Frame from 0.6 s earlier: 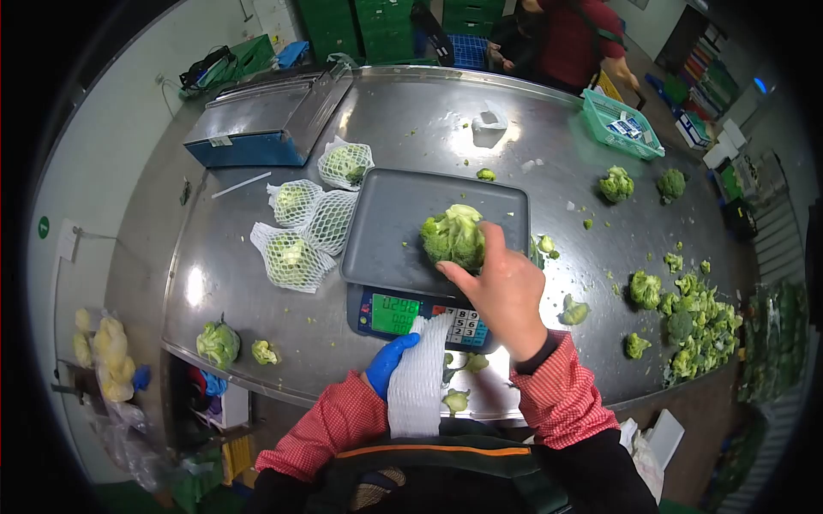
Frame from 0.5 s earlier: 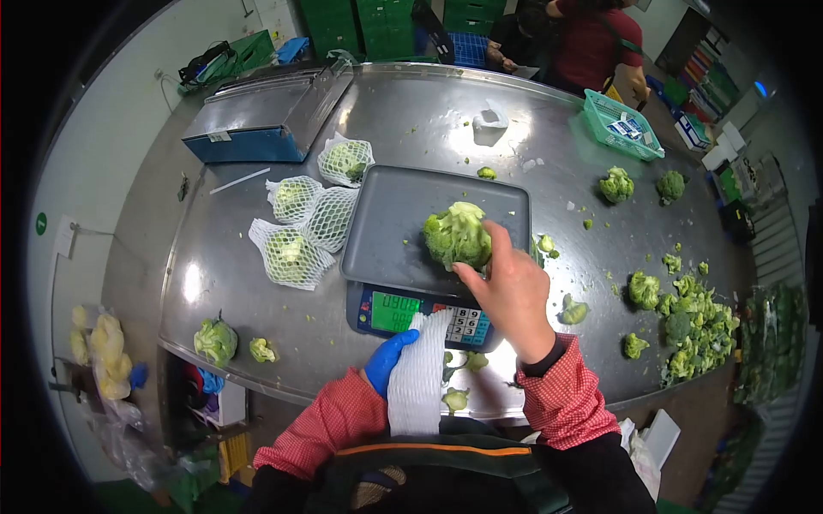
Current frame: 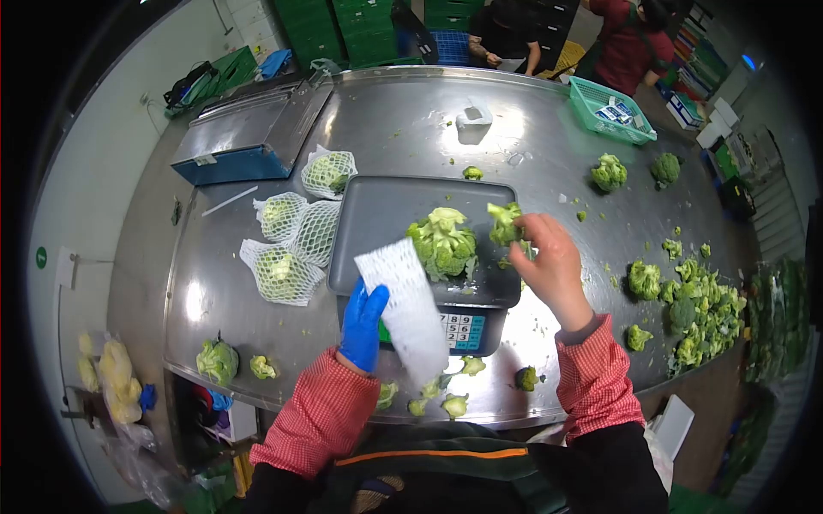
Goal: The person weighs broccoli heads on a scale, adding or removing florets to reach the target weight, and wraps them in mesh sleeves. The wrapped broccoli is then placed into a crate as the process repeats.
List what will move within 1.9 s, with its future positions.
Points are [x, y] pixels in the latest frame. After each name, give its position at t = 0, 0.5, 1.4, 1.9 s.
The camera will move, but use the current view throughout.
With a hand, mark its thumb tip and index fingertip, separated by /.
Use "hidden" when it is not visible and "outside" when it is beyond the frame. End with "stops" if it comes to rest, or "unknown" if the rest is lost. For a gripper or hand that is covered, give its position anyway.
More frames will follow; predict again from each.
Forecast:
white foam mesh sleeve: [405, 308] [421, 269] [445, 379] [435, 366]
left hand: [385, 290]/[388, 268] [408, 259]/[397, 232] [462, 316]/[491, 312] [443, 303]/[463, 301]
right hand: [520, 246]/[523, 230] [521, 252]/[522, 235] [505, 324]/[516, 325] [478, 365]/[466, 361]

